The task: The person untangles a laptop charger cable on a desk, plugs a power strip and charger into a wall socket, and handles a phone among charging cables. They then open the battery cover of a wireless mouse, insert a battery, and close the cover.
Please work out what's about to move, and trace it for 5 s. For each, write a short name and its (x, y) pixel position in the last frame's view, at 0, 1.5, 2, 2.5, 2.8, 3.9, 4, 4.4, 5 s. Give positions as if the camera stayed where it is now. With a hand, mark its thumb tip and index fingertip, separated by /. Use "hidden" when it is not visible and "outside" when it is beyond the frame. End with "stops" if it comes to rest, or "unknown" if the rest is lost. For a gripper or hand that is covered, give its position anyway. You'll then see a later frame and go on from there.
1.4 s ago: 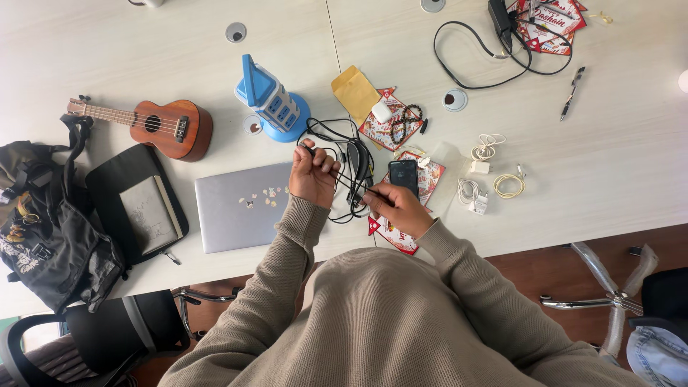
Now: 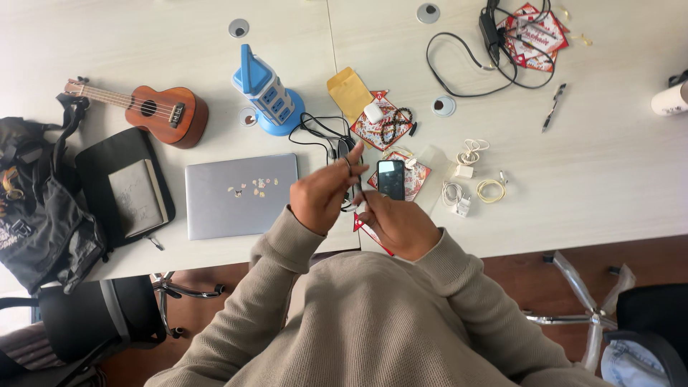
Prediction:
short black cable: (356, 183) (296, 200) (315, 204) (323, 223) (325, 242) (341, 222) (342, 216) (314, 191) (338, 208)
left hand: (352, 177)/(358, 170) (295, 197)/(299, 193) (298, 200)/(305, 219) (315, 209)/(325, 220) (322, 233)/(330, 232) (334, 219)/(341, 206) (332, 216)/(339, 201) (311, 190)/(314, 181) (330, 211)/(337, 197)
right hand: (365, 221)/(363, 200) (311, 220)/(305, 210) (337, 201)/(333, 194) (331, 229)/(336, 223) (332, 242)/(335, 240) (357, 217)/(354, 210) (343, 227)/(351, 211) (349, 218)/(348, 217) (335, 220)/(341, 227)

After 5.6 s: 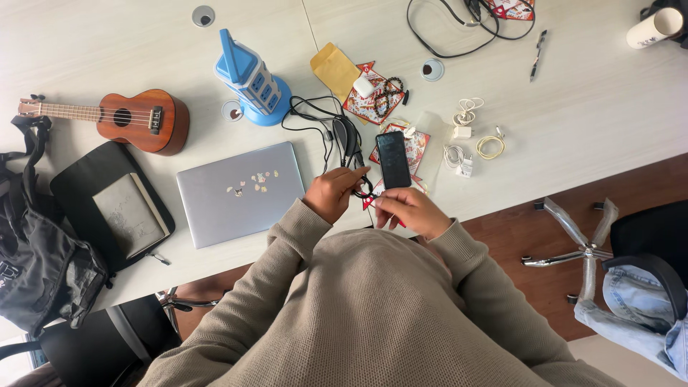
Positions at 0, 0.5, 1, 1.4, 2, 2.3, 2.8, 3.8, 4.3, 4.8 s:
short black cable: (364, 189) (398, 190) (495, 179) (494, 179) (500, 175) stops
white earbuds case: (363, 86) (363, 86) (363, 86) (363, 86) (363, 86) (363, 86) (363, 86) (398, 122) (449, 179) (429, 199)
dark bead bracelet: (388, 96) (388, 96) (388, 96) (388, 96) (388, 96) (388, 96) (390, 92) (412, 139) (437, 184) (451, 202)
left hand: (348, 186)/(367, 167) (404, 196)/(395, 168) (405, 202)/(398, 183) (400, 200)/(392, 182) (382, 198)/(372, 183) (367, 197)/(368, 183) (344, 192)/(345, 181) (380, 184)/(359, 141) (429, 174)/(437, 172) (442, 163)/(447, 167)
right hand: (378, 199)/(375, 212) (417, 197)/(413, 186) (501, 183)/(500, 182) (502, 174)/(504, 177) (528, 166)/(523, 177) (526, 162)/(535, 167) (384, 117)/(389, 101) (385, 137)/(410, 112) (439, 181)/(446, 166) (442, 205)/(463, 164)

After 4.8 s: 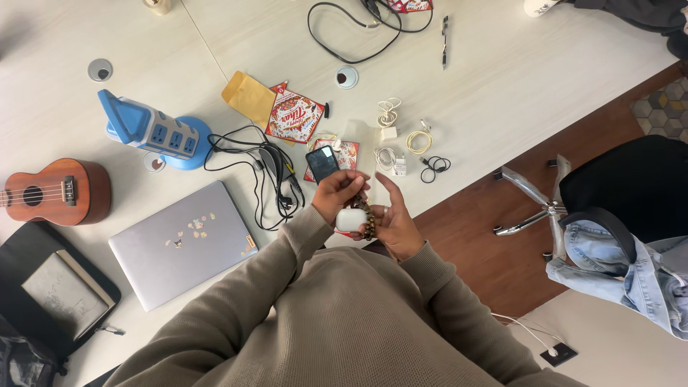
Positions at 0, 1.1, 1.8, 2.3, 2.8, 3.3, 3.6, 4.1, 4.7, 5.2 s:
white earbuds case: (350, 220) (439, 146) stops
dark bead bracelet: (368, 221) (449, 150) (440, 142) (444, 140) (448, 137) stops
black smartphone: (324, 166) (324, 166) (324, 166) (324, 166) (324, 166) (324, 166) (330, 175) (328, 172) (320, 133) (346, 161)
red Dashain greeting card: (345, 216) (345, 216) (345, 216) (345, 216) (345, 216) (345, 216) (345, 216) (345, 216) (330, 180) (324, 175)
red Tihar greeting card: (342, 156) (342, 156) (342, 156) (342, 156) (342, 156) (342, 156) (342, 156) (342, 156) (332, 121) (310, 116)
red Tihar greeting card: (294, 115) (294, 115) (294, 115) (294, 115) (294, 115) (294, 115) (294, 115) (294, 115) (281, 94) (267, 91)
left hand: (358, 179)/(365, 181) (328, 192)/(336, 196) (323, 189)/(331, 193) (319, 193)/(327, 195) (312, 196)/(320, 199) (303, 204)/(312, 207) (295, 211)/(305, 212) (281, 221)/(292, 222) stops
right hand: (361, 226)/(373, 179) (450, 150)/(446, 141) (451, 144)/(450, 138) (437, 148)/(445, 138) (448, 141)/(451, 140) (431, 143)/(433, 136) (332, 192)/(342, 170) (318, 195)/(330, 169) (318, 158)/(325, 130) (338, 185)/(341, 159)

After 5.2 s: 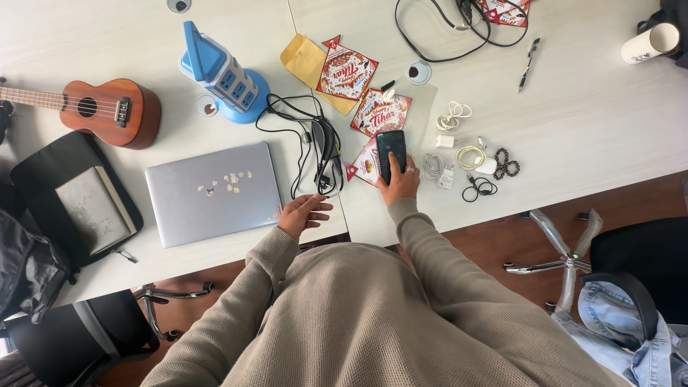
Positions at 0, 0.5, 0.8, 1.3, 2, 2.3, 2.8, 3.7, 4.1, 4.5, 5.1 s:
black smartphone: (392, 156) (384, 137) (402, 192) (430, 190) (427, 193) (429, 194) (434, 196) stops
silver laptop with stickers: (214, 195) (214, 195) (214, 195) (214, 195) (214, 195) (214, 195) (214, 195) (214, 198) (213, 219) (285, 224) (359, 241)
red Dashain greeting card: (369, 164) (362, 141) (371, 134) stops
left hand: (317, 195)/(324, 199) (315, 198)/(323, 202) (329, 194)/(336, 199) (340, 193)/(346, 199) (341, 202)/(348, 207) (255, 201)/(261, 213) (185, 214)/(153, 213) (176, 226)/(167, 224) (170, 251)/(166, 235) (226, 253)/(220, 226) (315, 269)/(300, 249)
right hand: (379, 178)/(391, 153) (374, 162)/(386, 138) (397, 214)/(408, 191) (424, 210)/(442, 189) (424, 217)/(442, 193) (418, 213)/(432, 199) (278, 232)/(277, 209) (260, 214)/(282, 190) (266, 235)/(282, 207) (341, 223)/(347, 222) (413, 233)/(423, 235)

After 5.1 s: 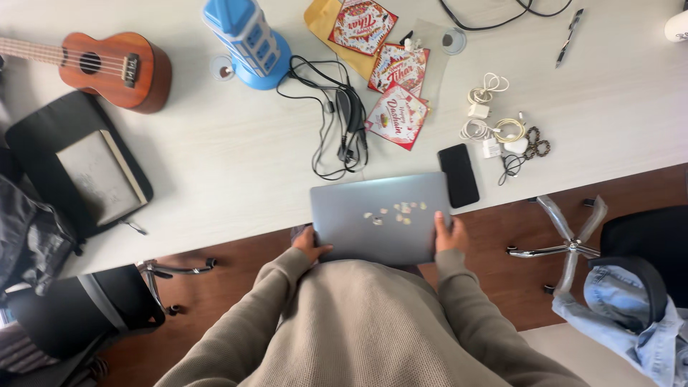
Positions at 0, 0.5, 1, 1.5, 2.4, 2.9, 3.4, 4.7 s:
silver laptop with stickers: (381, 219) (368, 201) (364, 156) (369, 174) (364, 168) (369, 163) (369, 163) hidden
left hand: (334, 246)/(317, 225) (321, 225)/(303, 217) (313, 176)/(297, 168) (319, 195)/(304, 192) (319, 196)/(299, 190) (329, 211)/(336, 185) (371, 224)/(396, 205) (539, 332)/(529, 320)
right hand: (438, 212)/(446, 215) (425, 189)/(430, 195) (421, 146)/(427, 154) (423, 165)/(435, 171) (413, 160)/(435, 155) (398, 213)/(405, 193) (435, 277)/(446, 277) (503, 370)/(492, 365)

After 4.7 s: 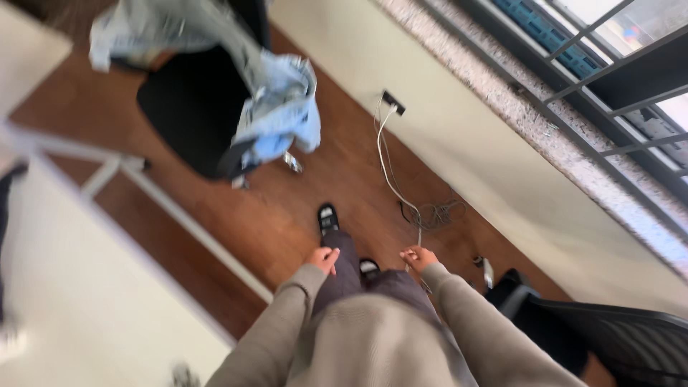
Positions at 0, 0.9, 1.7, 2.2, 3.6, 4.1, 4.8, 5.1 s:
white plug with cord: (392, 109) (392, 109) (392, 109) (392, 108) (377, 125) (386, 119) (395, 110) (395, 109)
left hand: (342, 248)/(337, 262) (377, 159)/(378, 164) (380, 157)/(374, 151) (375, 155)/(370, 149) (367, 142)/(364, 137) stops
right hand: (397, 251)/(401, 248) (383, 136)/(387, 120) (408, 121)/(391, 99) (409, 122)/(392, 99) (372, 126)/(375, 132) (381, 118)/(383, 125) (386, 111)/(389, 118) (388, 109)/(390, 117)

